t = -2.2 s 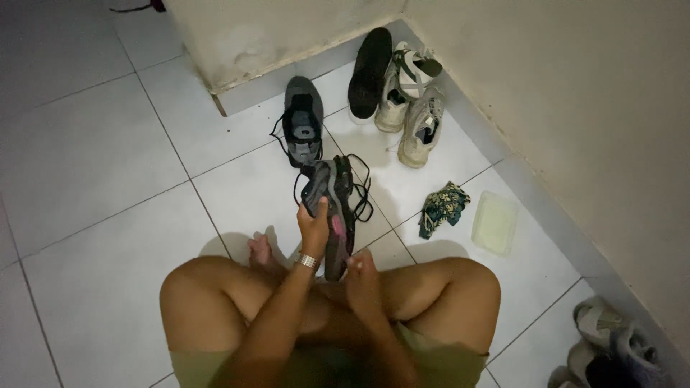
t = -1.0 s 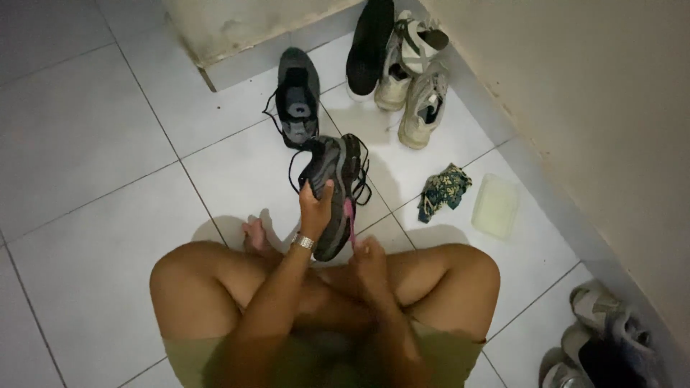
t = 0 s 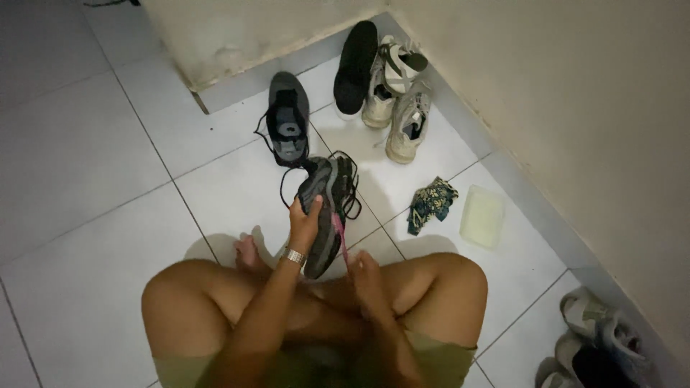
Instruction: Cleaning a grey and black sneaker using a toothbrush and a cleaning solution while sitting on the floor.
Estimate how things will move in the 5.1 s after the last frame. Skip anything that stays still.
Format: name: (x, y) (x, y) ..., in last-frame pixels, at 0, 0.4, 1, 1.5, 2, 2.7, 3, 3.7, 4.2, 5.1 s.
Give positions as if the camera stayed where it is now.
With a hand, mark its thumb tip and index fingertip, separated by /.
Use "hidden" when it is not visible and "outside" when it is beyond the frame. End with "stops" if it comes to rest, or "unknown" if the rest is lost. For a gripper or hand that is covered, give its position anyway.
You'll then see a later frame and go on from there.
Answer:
grey and black sneaker: (328, 207) (325, 209) (334, 222) (320, 215) (325, 215) (332, 218) stops
pink toothbrush: (343, 240) (343, 238) (352, 220) (339, 219) (343, 214) (356, 223) (369, 203) (361, 208) (350, 231) (368, 211)
right hand: (351, 255)/(354, 267) (352, 252)/(353, 262) (362, 230)/(361, 240) (351, 233)/(352, 244) (355, 218)/(357, 233) (368, 236)/(367, 243) (381, 217)/(378, 222) (376, 219)/(373, 228) (361, 243)/(363, 249) (382, 227)/(378, 234)

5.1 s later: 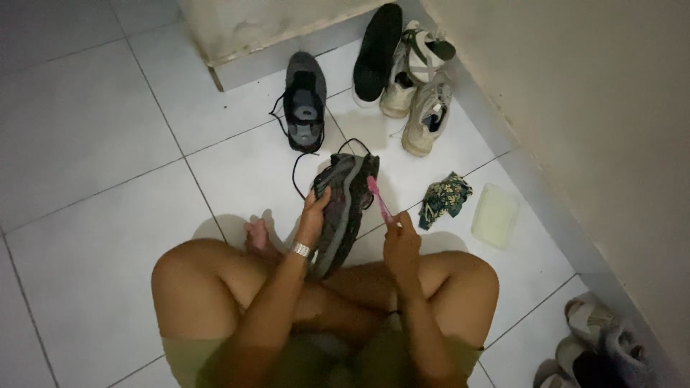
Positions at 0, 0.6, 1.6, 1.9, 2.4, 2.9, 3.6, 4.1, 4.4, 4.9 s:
pink toothbrush: (382, 204) (371, 213) (391, 189) (364, 230) (368, 234) (391, 204) (378, 218) (374, 221) (377, 229) (356, 263)
left hand: (331, 184)/(330, 177) (339, 193)/(342, 182) (353, 202)/(357, 192) (328, 188)/(341, 185) (320, 186)/(335, 178) (330, 191)/(335, 184) (323, 201)/(344, 200) (323, 194)/(346, 185) (327, 188)/(345, 181) (316, 191)/(339, 174)
right hand: (394, 221)/(390, 227) (379, 226)/(375, 233) (399, 200)/(396, 206) (376, 243)/(371, 253) (382, 246)/(381, 253) (402, 217)/(400, 224) (390, 228)/(391, 234) (393, 232)/(389, 235) (395, 238)/(395, 244) (371, 262)/(375, 272)

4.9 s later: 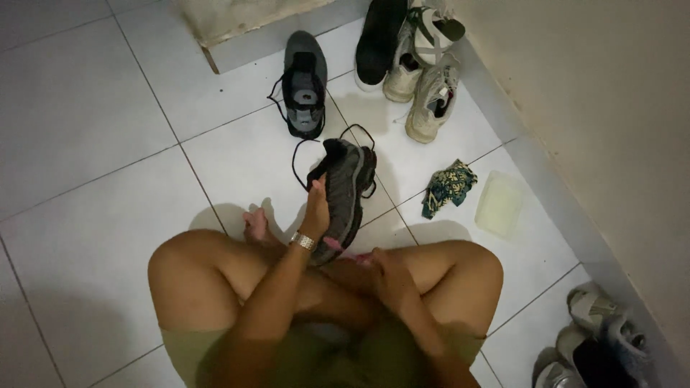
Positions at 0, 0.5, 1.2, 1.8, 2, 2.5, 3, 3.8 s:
grey and black sneaker: (342, 197) (340, 195) (342, 194) (346, 195) (345, 205) (338, 188) (314, 180) (320, 185)
pink toothbrush: (351, 254) (362, 245) (346, 269) (360, 245) (372, 222) (413, 179) (404, 194) (345, 214)
left hand: (310, 181)/(334, 163) (353, 188)/(340, 164) (347, 193)/(338, 166) (323, 184)/(326, 171) (321, 183)/(336, 172) (331, 207)/(341, 198) (346, 221)/(343, 217) (291, 187)/(305, 180)
right hand: (366, 253)/(370, 263) (371, 276)/(362, 267) (367, 282)/(365, 280) (377, 253)/(377, 260) (389, 232)/(389, 244) (421, 193)/(420, 196) (415, 208)/(405, 215) (358, 225)/(355, 233)

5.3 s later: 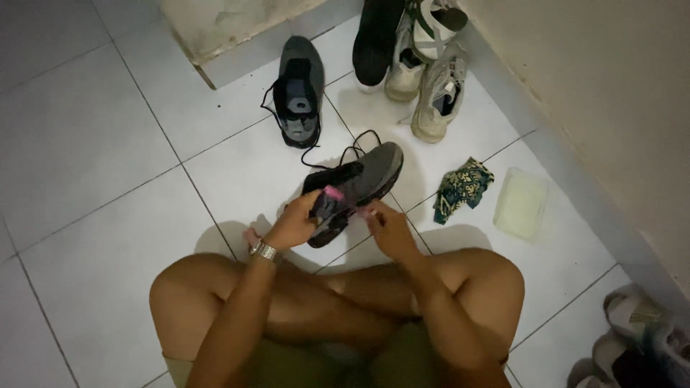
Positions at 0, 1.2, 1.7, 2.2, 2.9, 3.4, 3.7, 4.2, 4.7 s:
grey and black sneaker: (347, 191) (346, 193) (326, 196) (323, 198) (327, 199) (327, 193) (333, 196) (328, 195) (335, 192)
pink toothbrush: (350, 206) (363, 213) (389, 193) (385, 194) (383, 186) (404, 182) (427, 184) (420, 183) (364, 229)
left hand: (320, 217)/(327, 187) (327, 221)/(333, 192) (311, 224)/(322, 211) (321, 221)/(318, 211) (337, 220)/(336, 199) (396, 193)/(393, 158) (406, 209)/(413, 184) (292, 199)/(274, 180) (314, 185)/(316, 176)
right hand: (368, 210)/(365, 215) (379, 220)/(374, 223) (402, 208)/(399, 206) (398, 210)/(394, 207) (393, 196)/(392, 199) (402, 205)/(402, 201) (415, 201)/(417, 199) (415, 206)/(411, 198) (367, 259)/(368, 237)

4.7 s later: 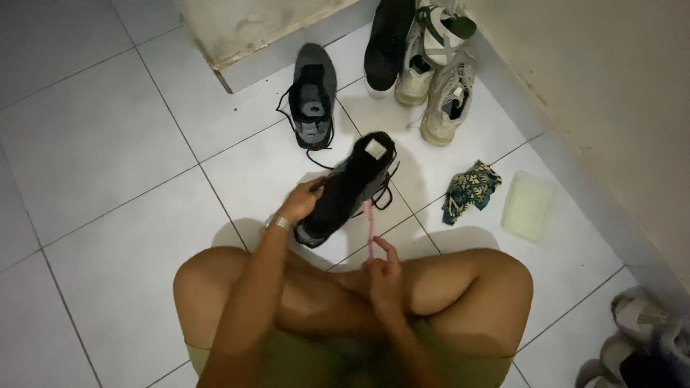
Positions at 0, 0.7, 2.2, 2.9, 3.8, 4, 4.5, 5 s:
grey and black sneaker: (343, 194) (347, 169) (337, 165) (352, 163) (346, 160) (352, 164) (357, 181) (368, 186)
pink toothbrush: (371, 230) (340, 223) (327, 206) (337, 196) (337, 204) (339, 205) (341, 207) (353, 234)
left hand: (322, 187)/(324, 179) (316, 188)/(337, 186) (309, 181)/(326, 178) (324, 193)/(334, 189) (319, 183)/(331, 176) (323, 182)/(334, 175) (330, 192)/(339, 184) (348, 189)/(348, 186)
right hand: (374, 259)/(375, 238) (347, 248)/(343, 244) (322, 234)/(322, 220) (340, 219)/(337, 211) (333, 228)/(331, 227) (335, 228)/(332, 227) (342, 233)/(346, 222) (356, 203)/(354, 195)

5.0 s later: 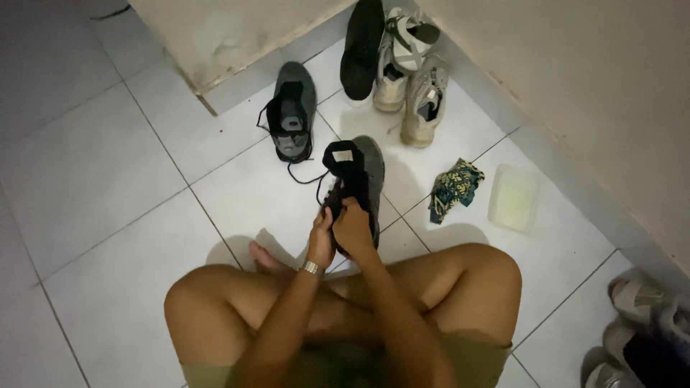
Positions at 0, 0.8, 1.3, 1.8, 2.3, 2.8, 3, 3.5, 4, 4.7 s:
grey and black sneaker: (354, 194) (354, 192) (347, 190) (347, 186) (325, 179) (336, 180) (335, 181) (342, 186) (342, 181) (336, 181)
pink toothbrush: (345, 242) (346, 222) (336, 225) (333, 211) (318, 227) (328, 216) (324, 222) (333, 221) (330, 222) (328, 230)
left hand: (334, 198)/(336, 196) (327, 204)/(336, 197) (317, 203)/(334, 209) (316, 203)/(325, 195) (294, 204)/(304, 196) (303, 201)/(315, 191) (307, 202)/(313, 191) (312, 202)/(325, 192) (312, 204)/(325, 192) (306, 200)/(316, 184)
right hand: (345, 211)/(343, 204) (342, 214)/(343, 205) (341, 253)/(338, 243) (338, 231)/(339, 216) (312, 253)/(312, 256) (326, 237)/(328, 242) (321, 245)/(325, 239) (343, 242)/(338, 231) (335, 244)/(330, 236) (333, 246)/(328, 253)

